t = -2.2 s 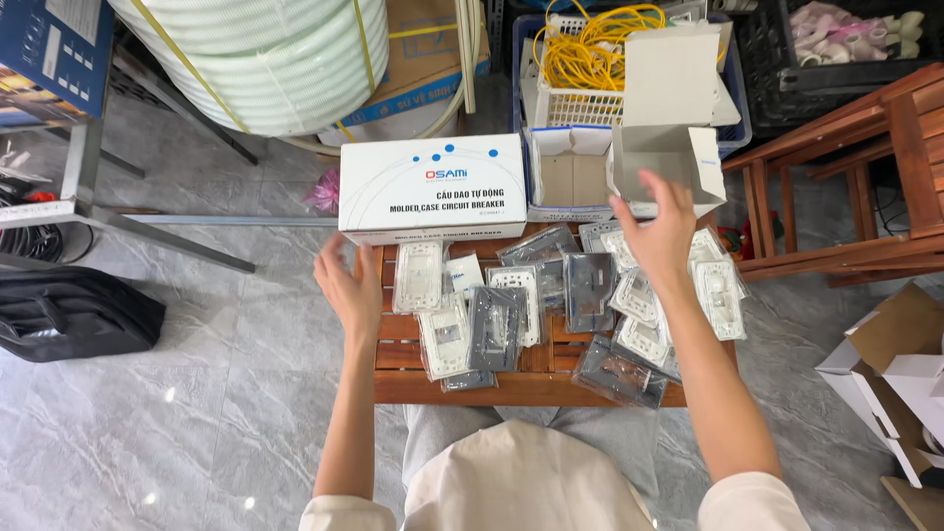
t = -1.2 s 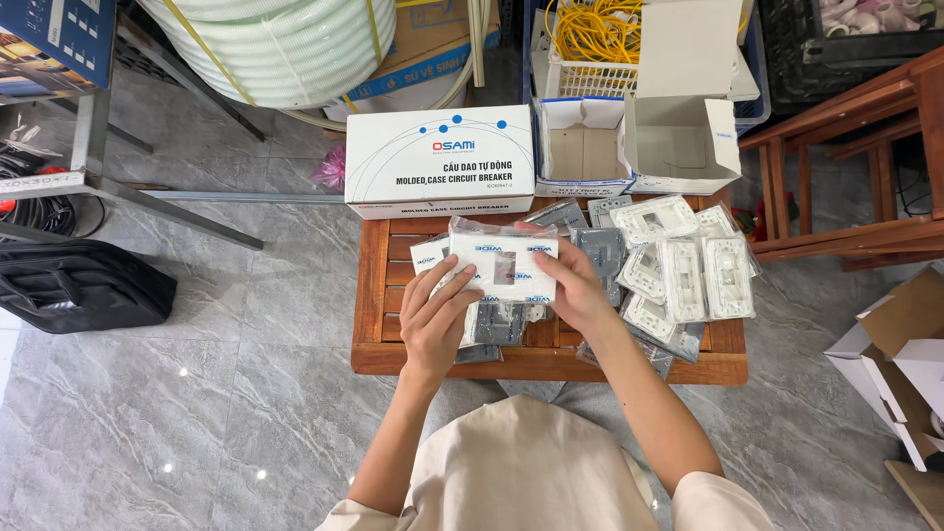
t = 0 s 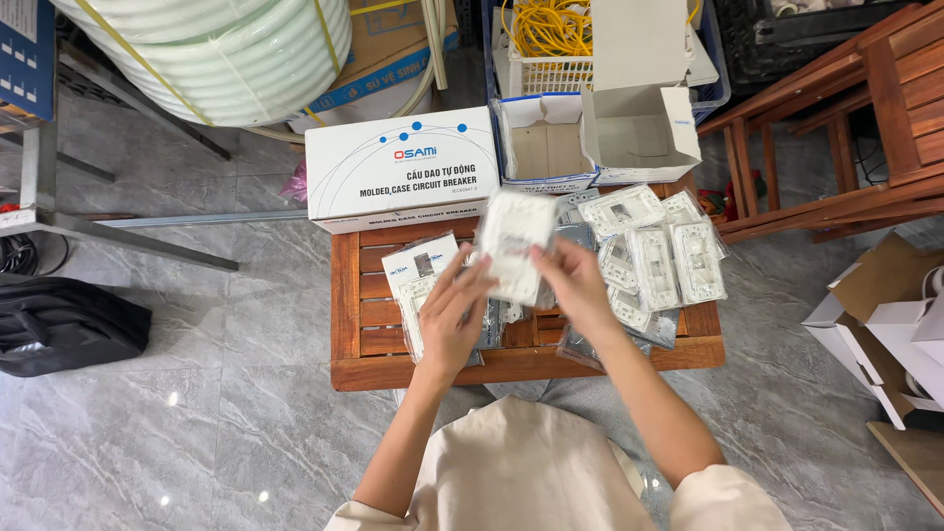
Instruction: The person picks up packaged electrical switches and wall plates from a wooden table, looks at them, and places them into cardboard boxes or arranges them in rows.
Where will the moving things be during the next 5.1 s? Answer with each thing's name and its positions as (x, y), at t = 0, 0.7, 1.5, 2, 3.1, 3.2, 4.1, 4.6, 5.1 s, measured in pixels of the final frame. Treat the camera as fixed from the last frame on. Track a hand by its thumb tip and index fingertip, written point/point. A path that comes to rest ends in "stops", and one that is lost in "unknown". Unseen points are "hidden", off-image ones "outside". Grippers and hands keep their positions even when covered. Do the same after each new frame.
white wall plate in plastic wrap: (516, 246) (615, 124) (598, 124) (599, 123) (600, 123) (602, 124) (597, 130) stops
gray wall plate with white back in plastic wrap: (488, 324) (488, 324) (488, 324) (488, 324) (488, 324) (488, 324) (488, 287) (492, 276) (502, 295)
left hand: (484, 287)/(499, 284) (468, 282)/(470, 266) (464, 288)/(459, 266) (464, 288)/(459, 266) (470, 289)/(450, 260) (470, 289)/(450, 261) (459, 279)/(449, 266) (468, 291)/(461, 290) (479, 295)/(464, 264)
right hand: (526, 244)/(525, 260) (615, 124)/(623, 116) (582, 129)/(605, 119) (598, 139)/(605, 129) (600, 146)/(601, 130) (600, 143)/(605, 129) (516, 292)/(515, 271) (524, 293)/(508, 290) (523, 286)/(518, 272)

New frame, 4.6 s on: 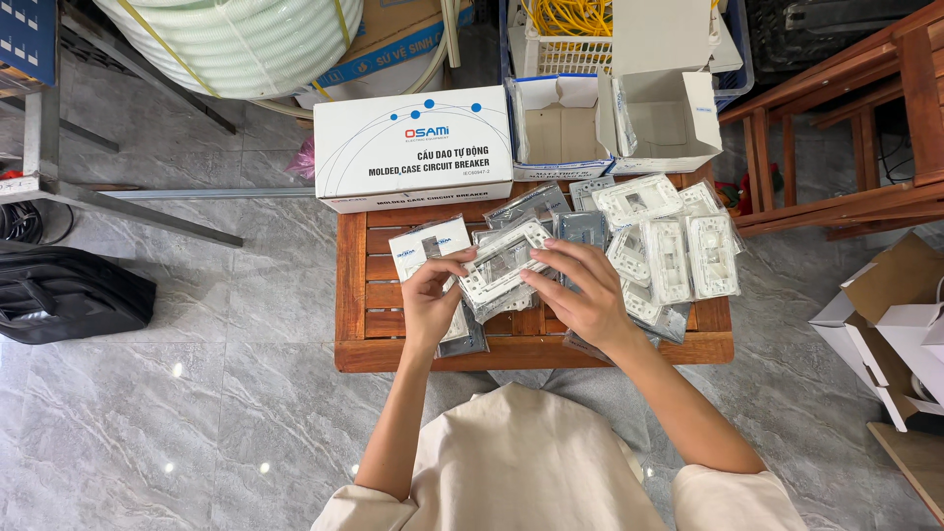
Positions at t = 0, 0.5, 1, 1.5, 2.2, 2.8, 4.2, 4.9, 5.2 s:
gray wall plate with white back in plastic wrap: (503, 261) (512, 281) (493, 270) (505, 243) (558, 109) (538, 95) (537, 107) (525, 116) (526, 121)
left hand: (475, 276)/(468, 275) (487, 280)/(472, 248) (492, 286)/(477, 266) (488, 277)/(500, 289) (492, 261)/(496, 247) (484, 254)/(490, 242) (520, 180)/(525, 154) (519, 184)/(520, 161) (525, 188)/(524, 153)
right hand: (533, 280)/(517, 276) (532, 273)/(528, 258) (538, 271)/(531, 246) (546, 257)/(539, 245) (560, 129)/(568, 113) (556, 122)/(567, 85) (530, 125)/(541, 100) (520, 134)/(536, 119) (532, 127)/(548, 116)

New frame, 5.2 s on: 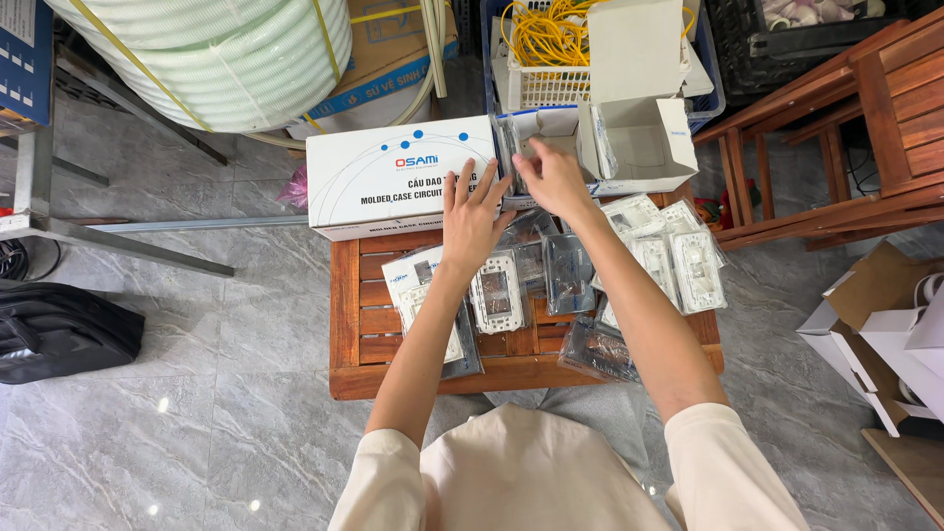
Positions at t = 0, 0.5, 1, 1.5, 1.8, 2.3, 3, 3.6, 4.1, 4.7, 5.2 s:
white wall plate in plastic wrap: (653, 271) (653, 271) (626, 272) (554, 275) (550, 283) (545, 280) (522, 274) (510, 283) (523, 267) (661, 121) (628, 135)
left hand: (512, 212)/(510, 179) (445, 286)/(427, 265) (451, 323)/(414, 289) (452, 324)/(416, 291) (453, 325)/(413, 291) (453, 324)/(414, 291) (482, 293)/(474, 276) (488, 289)/(491, 276) (498, 293)/(483, 266) (504, 295)/(506, 283) (498, 294)/(499, 281)
right hand: (517, 154)/(531, 143) (636, 238)/(659, 220) (613, 282)/(648, 253) (538, 305)/(561, 264) (548, 311)/(591, 273) (539, 305)/(569, 270) (530, 295)/(565, 258) (516, 317)/(535, 286) (521, 306)/(547, 261) (663, 134)/(683, 111) (636, 136)/(636, 114)

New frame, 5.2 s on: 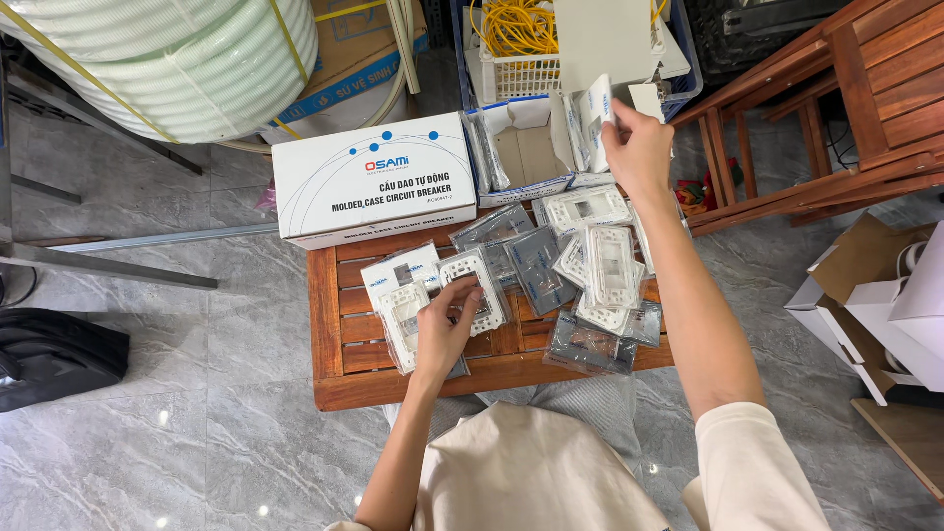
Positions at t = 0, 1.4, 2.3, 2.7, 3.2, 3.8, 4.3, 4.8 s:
gray two-slot wall plate in plastic wrap: (541, 270) (541, 270) (536, 288) (525, 287) (516, 267) (496, 291) (494, 296) (488, 301)
left hand: (476, 295)/(478, 281) (465, 295)/(467, 283) (458, 301)/(458, 286) (458, 300)/(459, 286) (471, 292)/(467, 274) (454, 290)/(456, 281) stops
right hand: (609, 124)/(608, 101) (588, 135)/(598, 117) (535, 261)/(524, 237) (528, 262)/(521, 240) (549, 238)/(549, 225) (538, 264)/(535, 261) (540, 270)/(533, 261) (540, 283)/(527, 260)

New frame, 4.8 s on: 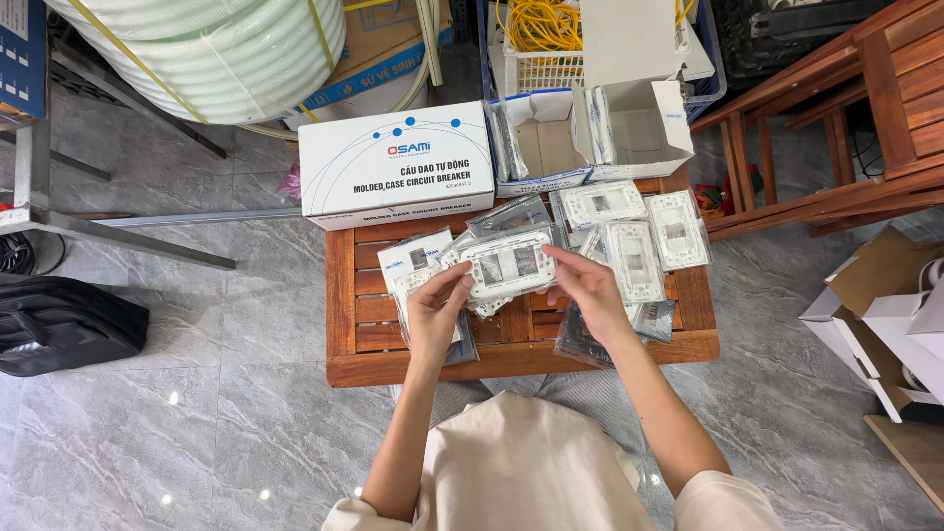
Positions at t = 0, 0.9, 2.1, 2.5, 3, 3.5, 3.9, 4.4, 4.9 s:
gray two-slot wall plate in plastic wrap: (509, 264) (487, 276) (483, 314) (502, 308) (494, 286) (504, 284) (502, 281) (515, 266) (546, 223)
left hand: (470, 280)/(468, 263) (465, 291)/(447, 244) (472, 378)/(470, 262) (484, 384)/(467, 261) (455, 292)/(443, 268) (463, 297)/(449, 282) (462, 291)/(451, 270) (482, 298)/(469, 275) (426, 281)/(417, 270)
right hand: (555, 269)/(543, 246) (520, 316)/(519, 302) (523, 312)/(520, 284) (522, 314)/(521, 289) (540, 296)/(538, 279) (545, 299)/(548, 280) (549, 294)/(558, 266) (531, 303)/(534, 284) (558, 250)/(566, 223)

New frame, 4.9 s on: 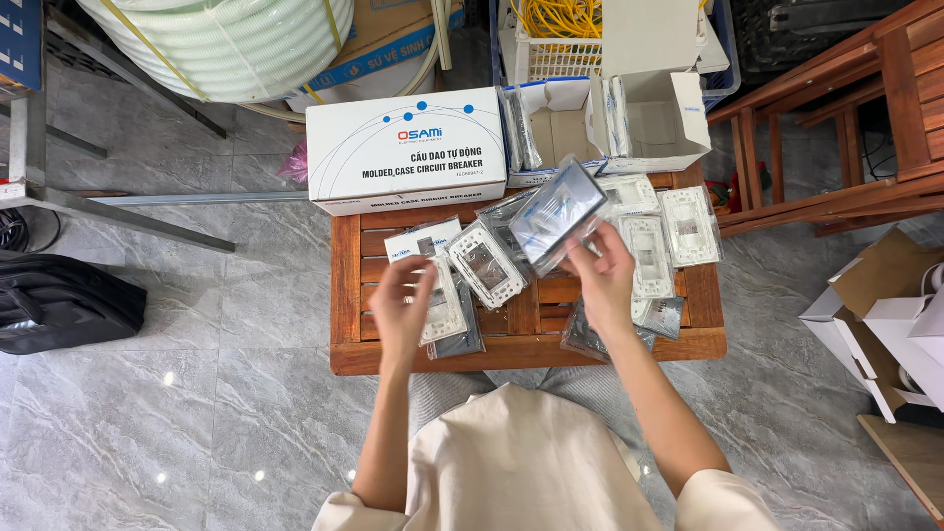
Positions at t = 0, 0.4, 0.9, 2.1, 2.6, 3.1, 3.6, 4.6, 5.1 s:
gray two-slot wall plate in plastic wrap: (559, 215) (587, 164) (563, 110) (532, 126) stops
dark gray wall plate in plastic wrap: (537, 243) (537, 243) (537, 243) (537, 243) (537, 243) (537, 243) (533, 249) (543, 261) (553, 253)
left hand: (433, 271)/(425, 260) (395, 279)/(382, 269) (398, 276)/(396, 268) stops
right hand: (569, 243)/(579, 216) (611, 182)/(623, 156) (583, 111)/(582, 79) (537, 131)/(530, 111) (551, 154)/(549, 145) (535, 264)/(540, 220) (533, 268)/(544, 228) (547, 262)/(550, 246) (560, 254)/(559, 236)

